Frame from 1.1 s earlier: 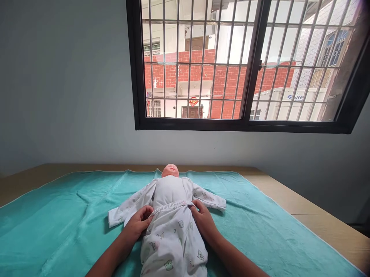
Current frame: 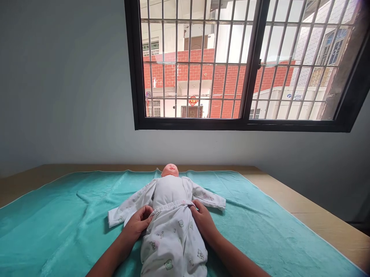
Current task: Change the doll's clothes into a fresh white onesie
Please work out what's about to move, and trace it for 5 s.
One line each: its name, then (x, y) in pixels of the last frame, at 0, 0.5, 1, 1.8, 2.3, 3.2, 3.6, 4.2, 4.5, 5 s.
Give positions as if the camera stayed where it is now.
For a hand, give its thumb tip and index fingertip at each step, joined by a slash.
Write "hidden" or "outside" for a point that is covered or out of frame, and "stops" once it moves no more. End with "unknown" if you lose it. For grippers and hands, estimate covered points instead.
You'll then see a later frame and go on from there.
white patterned baby pants: (173, 241) (174, 241) (174, 214) (174, 222) stops
baby doll in white top: (171, 199) (171, 199) (171, 199) (171, 199) (171, 199) (174, 190) (173, 191) stops
left hand: (157, 217)/(152, 216) (158, 212)/(152, 217) (158, 190)/(154, 194) (158, 194)/(157, 199) (158, 195)/(158, 199) (158, 196)/(156, 201) (159, 196)/(157, 200) (156, 190)/(153, 195) (155, 190)/(153, 195) (157, 194)/(154, 194)
right hand: (190, 204)/(188, 210) (190, 211)/(186, 192) (190, 191)/(187, 193) (189, 187)/(186, 192) (189, 199)/(192, 202) (188, 208)/(186, 206) (187, 207)/(186, 205) (183, 196)/(187, 197) (184, 198)/(186, 193) (185, 199)/(186, 194)

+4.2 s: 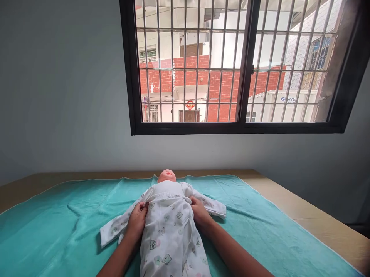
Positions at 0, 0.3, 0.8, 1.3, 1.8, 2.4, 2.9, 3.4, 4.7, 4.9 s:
white patterned baby pants: (171, 235) (171, 236) (171, 237) (173, 237) (170, 241) (170, 243) (168, 224) stops
left hand: (152, 199)/(150, 205) (151, 200)/(149, 204) (153, 204)/(150, 203) (153, 204)/(153, 205) (153, 207)/(150, 210) (151, 208)/(149, 211) (144, 200)/(148, 200) (148, 201)/(151, 201) stops
right hand: (181, 204)/(185, 205) (182, 207)/(184, 202) (183, 208)/(184, 202) (185, 198)/(187, 201) (183, 205)/(188, 205) (184, 207)/(187, 209) (179, 188)/(180, 192) (179, 188)/(182, 194) stops

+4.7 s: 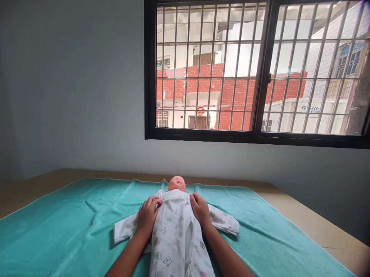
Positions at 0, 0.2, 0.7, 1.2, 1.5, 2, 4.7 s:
white patterned baby pants: (177, 235) (177, 235) (177, 236) (177, 236) (178, 236) (178, 236) (176, 255)
left hand: (159, 206)/(161, 207) (159, 206)/(161, 206) (160, 203)/(162, 205) (158, 204)/(161, 207) (158, 203)/(161, 207) (158, 203)/(159, 204) outside
right hand: (191, 195)/(193, 204) (191, 195)/(193, 204) (187, 200)/(190, 202) (188, 196)/(190, 202) (188, 196)/(190, 202) (188, 193)/(190, 199) outside

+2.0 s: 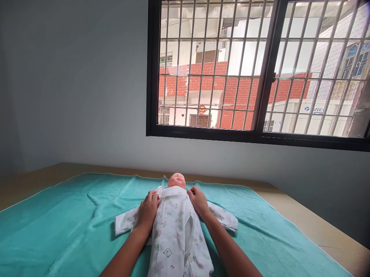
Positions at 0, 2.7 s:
white patterned baby pants: (177, 231) (176, 249)
left hand: (158, 199)/(159, 200) outside
right hand: (188, 190)/(190, 195) outside

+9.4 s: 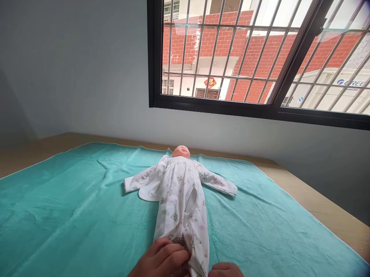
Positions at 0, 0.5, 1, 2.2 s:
white patterned baby pants: (182, 208) (182, 207) (181, 205) (170, 212)

